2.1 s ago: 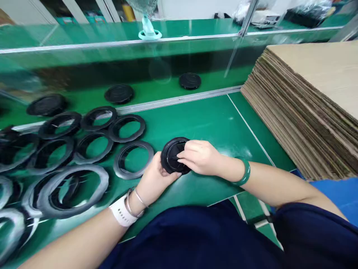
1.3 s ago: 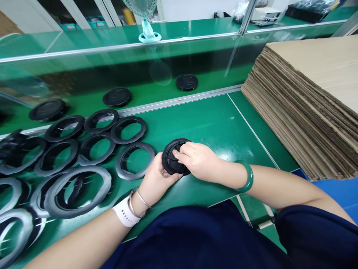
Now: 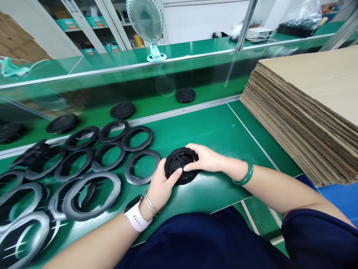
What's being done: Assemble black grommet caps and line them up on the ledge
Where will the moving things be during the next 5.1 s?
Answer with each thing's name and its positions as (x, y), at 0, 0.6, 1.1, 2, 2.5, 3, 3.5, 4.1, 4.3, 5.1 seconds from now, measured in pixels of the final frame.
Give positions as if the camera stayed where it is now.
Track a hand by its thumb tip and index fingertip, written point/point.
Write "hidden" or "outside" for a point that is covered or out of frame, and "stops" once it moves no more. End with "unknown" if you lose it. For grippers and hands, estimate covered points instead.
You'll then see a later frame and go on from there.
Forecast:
black round grommet cap: (182, 165) (182, 166) (212, 91) stops
left hand: (180, 167)/(175, 162) (178, 165)/(175, 162) (180, 170)/(179, 163) (187, 184)/(190, 178) (202, 216)/(203, 174) (194, 181)/(185, 151) (186, 182)/(177, 150) (190, 181)/(182, 151) (188, 182)/(185, 152) (188, 183)/(186, 156)
right hand: (183, 170)/(183, 155) (187, 169)/(184, 157) (208, 95)/(206, 96) (203, 115)/(206, 105) (167, 134)/(175, 122) (164, 135)/(171, 123) (164, 136)/(171, 123) (162, 140)/(166, 126) (158, 144)/(161, 129) (158, 145)/(161, 130)

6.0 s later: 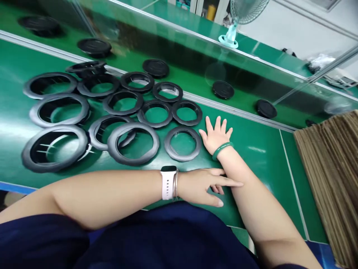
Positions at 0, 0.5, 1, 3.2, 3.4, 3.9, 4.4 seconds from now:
left hand: (221, 209)/(243, 185) (220, 198)/(239, 176) (219, 201)/(242, 182) (212, 200)/(218, 194) (213, 205)/(220, 195) (215, 200)/(224, 195) (214, 202)/(223, 197)
right hand: (200, 130)/(207, 117) (198, 129)/(207, 116) (199, 130)/(207, 117) (200, 130)/(199, 132) stops

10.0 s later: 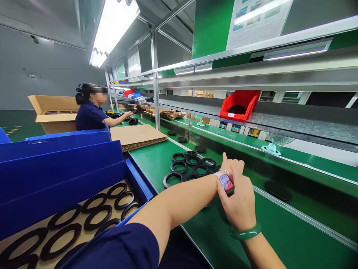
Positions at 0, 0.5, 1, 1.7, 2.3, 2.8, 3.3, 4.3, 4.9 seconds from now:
black grommet ring: hidden hidden hidden (234, 207) (233, 204) (258, 238) (253, 233) (248, 213) (249, 215)
black grommet flap insert: hidden outside outside outside outside outside (356, 232) (243, 222) (243, 223)
right hand: (221, 180)/(230, 164) (222, 184)/(226, 174) (220, 185)/(219, 184) (223, 182)/(220, 181) (287, 223)/(288, 223) (346, 226)/(351, 229) (344, 214)/(348, 218) (257, 215)/(252, 214) (256, 214)/(253, 220)

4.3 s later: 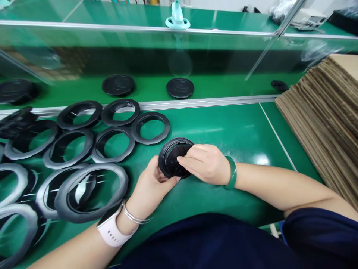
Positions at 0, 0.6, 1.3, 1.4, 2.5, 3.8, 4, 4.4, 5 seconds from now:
black grommet ring: (177, 158) (178, 159) (178, 159) (178, 159) (180, 162) (176, 161) (178, 160) (178, 165) (178, 166)
left hand: (181, 177)/(170, 160) (182, 177)/(171, 163) (182, 177)/(171, 161) (182, 177)/(171, 162) (184, 180)/(173, 169) (183, 179)/(170, 164) (185, 180)/(170, 163) (176, 169)/(171, 159) (177, 170)/(170, 161)
right hand: (184, 163)/(180, 162) (184, 161)/(184, 165) (177, 163)/(186, 160) (179, 162)/(186, 162) (185, 165)/(186, 166) (177, 164)/(183, 158) (183, 144)/(182, 140) (181, 150)/(179, 149) (181, 152)/(182, 151)

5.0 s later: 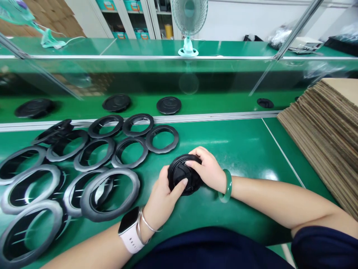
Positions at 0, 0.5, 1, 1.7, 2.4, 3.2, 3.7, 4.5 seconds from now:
black grommet ring: (185, 174) (184, 173) (184, 173) (194, 135) (199, 96) (196, 98) stops
black grommet ring: (162, 139) (162, 139) (162, 139) (163, 138) (198, 182) (192, 171) (184, 167) (180, 166)
black grommet flap insert: (185, 175) (184, 174) (184, 174) (194, 135) (199, 96) (196, 97) stops
black grommet flap insert: (265, 103) (265, 103) (265, 103) (265, 103) (265, 103) (253, 101) (188, 150) (182, 165)
left hand: (184, 178)/(178, 169) (182, 175)/(176, 168) (183, 174)/(177, 168) (174, 172)/(170, 150) (186, 193)/(190, 187) (191, 188)/(183, 175) (186, 184)/(179, 174) (186, 183)/(175, 168)
right hand: (188, 161)/(189, 160) (185, 172)/(184, 159) (188, 171)/(188, 159) (206, 133)/(202, 133) (199, 107)/(199, 101) (252, 101)/(253, 102) (197, 142)/(196, 142) (185, 168)/(184, 168)

